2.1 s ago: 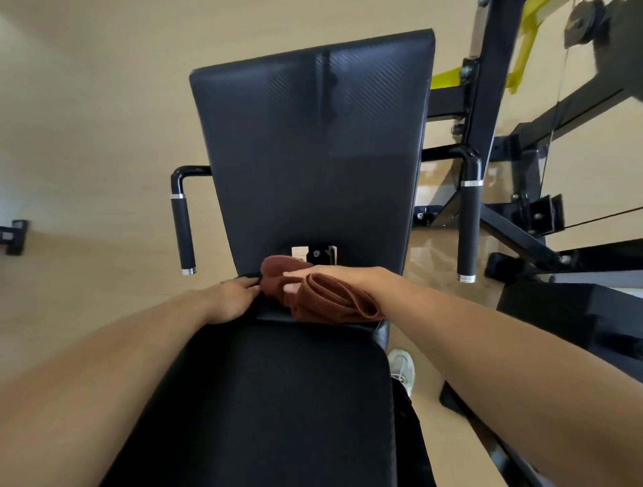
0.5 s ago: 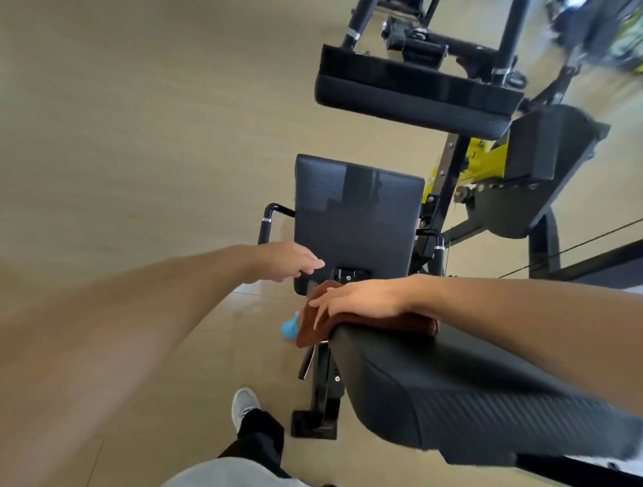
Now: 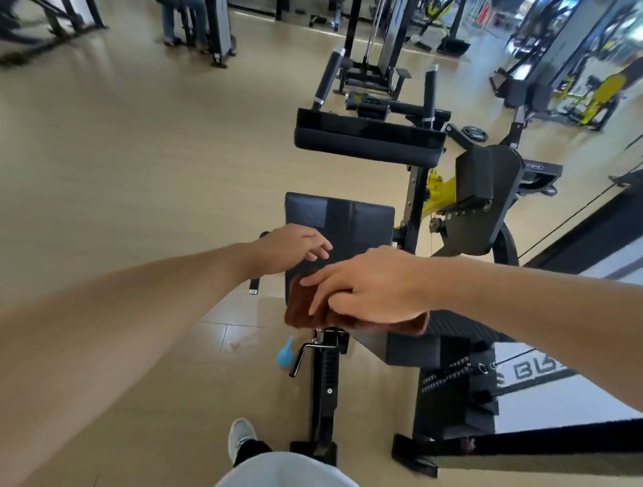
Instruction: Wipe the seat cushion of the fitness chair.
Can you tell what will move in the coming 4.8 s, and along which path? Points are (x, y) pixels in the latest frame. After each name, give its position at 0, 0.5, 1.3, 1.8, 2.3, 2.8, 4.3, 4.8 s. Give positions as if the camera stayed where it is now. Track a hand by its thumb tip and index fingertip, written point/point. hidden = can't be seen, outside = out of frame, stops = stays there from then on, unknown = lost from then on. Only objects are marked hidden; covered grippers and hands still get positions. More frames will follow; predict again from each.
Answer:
brown towel: (337, 315) (471, 340) (382, 320) (327, 296) (304, 309) (316, 300) (354, 287) (353, 285)
left hand: (320, 237)/(329, 250) (460, 310)/(449, 274) (325, 262)/(321, 284) (298, 278)/(300, 282) (281, 289)/(287, 294) (296, 283)/(302, 285) (323, 277)/(318, 289) unknown
right hand: (323, 299)/(306, 303) (473, 355)/(455, 306) (354, 282)/(338, 269) (300, 285)/(307, 293) (290, 297)/(297, 287) (316, 300)/(319, 306) (365, 281)/(358, 290) unknown

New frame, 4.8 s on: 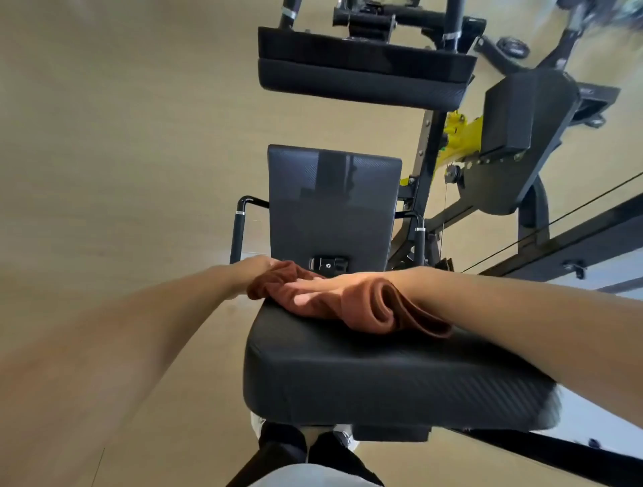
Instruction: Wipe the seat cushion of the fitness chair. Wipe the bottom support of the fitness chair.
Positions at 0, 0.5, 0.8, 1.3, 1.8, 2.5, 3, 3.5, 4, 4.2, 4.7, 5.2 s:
brown towel: (320, 310) (287, 366) (460, 381) (408, 288) (385, 282) (391, 278) (437, 274) (516, 340) (455, 391) (498, 409) (322, 417) (274, 406)

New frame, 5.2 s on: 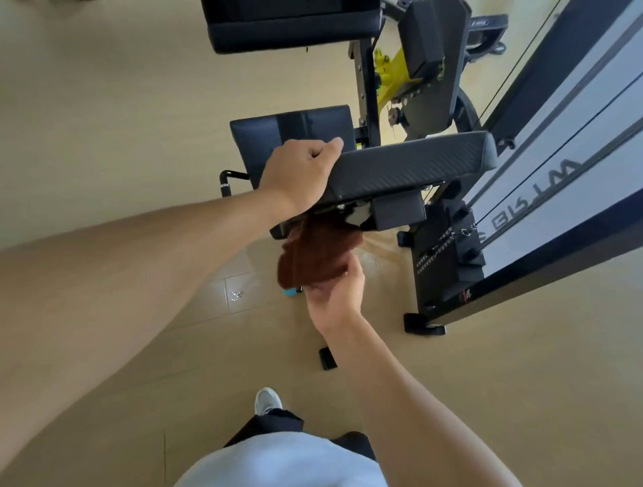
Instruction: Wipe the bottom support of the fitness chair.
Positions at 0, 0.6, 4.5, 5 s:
brown towel: (318, 249) (309, 222) (427, 238) (377, 243)
left hand: (335, 138)/(314, 179) (286, 166)/(305, 186) (395, 255)/(416, 256) (369, 254)/(383, 263)
right hand: (341, 251)/(319, 241) (334, 197)/(314, 181) (433, 199)/(418, 216) (374, 248)/(397, 228)

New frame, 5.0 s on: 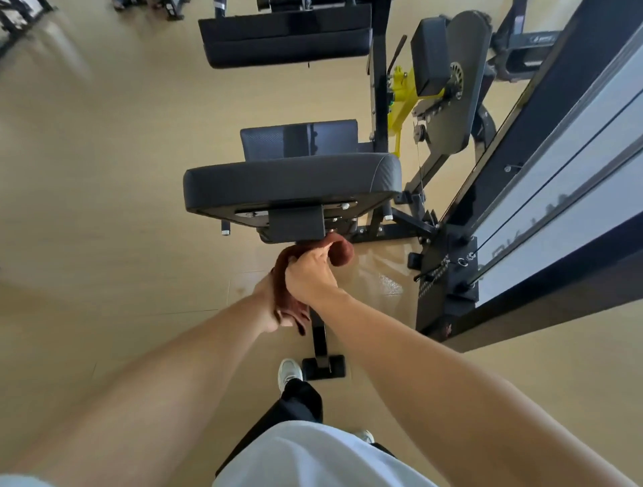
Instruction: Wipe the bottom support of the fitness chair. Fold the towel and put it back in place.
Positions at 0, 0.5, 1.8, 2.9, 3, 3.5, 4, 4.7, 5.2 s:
brown towel: (301, 257) (301, 252) (336, 252) (352, 227) (352, 226) (346, 241) (372, 325) (344, 348) (311, 343)
left hand: (289, 266)/(305, 278) (289, 253)/(301, 264) (328, 261)/(329, 254) (317, 267)/(326, 269) (318, 267)/(326, 269) (308, 260)/(321, 270) (357, 323)/(368, 319) (333, 340)/(338, 336) (321, 326)/(316, 321)
right hand: (295, 261)/(331, 245) (313, 254)/(310, 248) (337, 253)/(350, 219) (360, 218)/(357, 224) (358, 216)/(355, 219) (353, 240)/(352, 235) (379, 304)/(380, 311) (358, 324)/(355, 316) (343, 320)/(352, 320)

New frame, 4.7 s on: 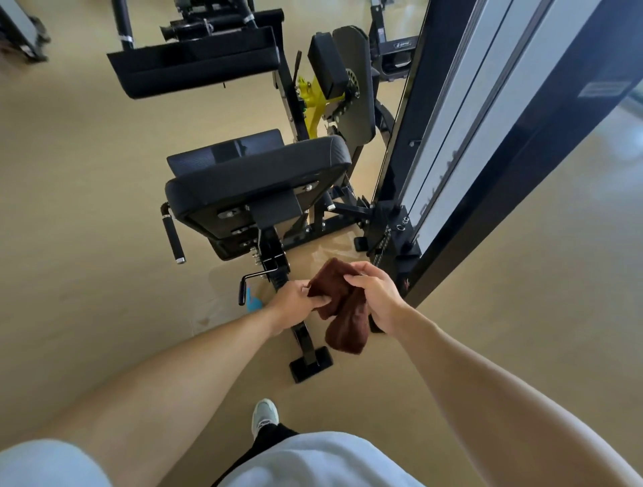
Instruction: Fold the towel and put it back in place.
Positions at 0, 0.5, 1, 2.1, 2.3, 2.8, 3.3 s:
brown towel: (342, 301) (312, 309) (301, 310) (295, 290) (299, 297) (314, 322) (292, 310)
left hand: (331, 299)/(334, 294) (316, 292)/(310, 292) (300, 271)/(303, 278) (273, 334)/(273, 330) (268, 332)/(268, 328) (282, 333)/(271, 328) (269, 322)/(261, 318)
right hand: (347, 278)/(343, 272) (334, 280)/(341, 278) (301, 294)/(317, 290) (337, 251)/(329, 241) (349, 271)/(342, 265) (353, 314)/(356, 307) (325, 299)/(321, 294)

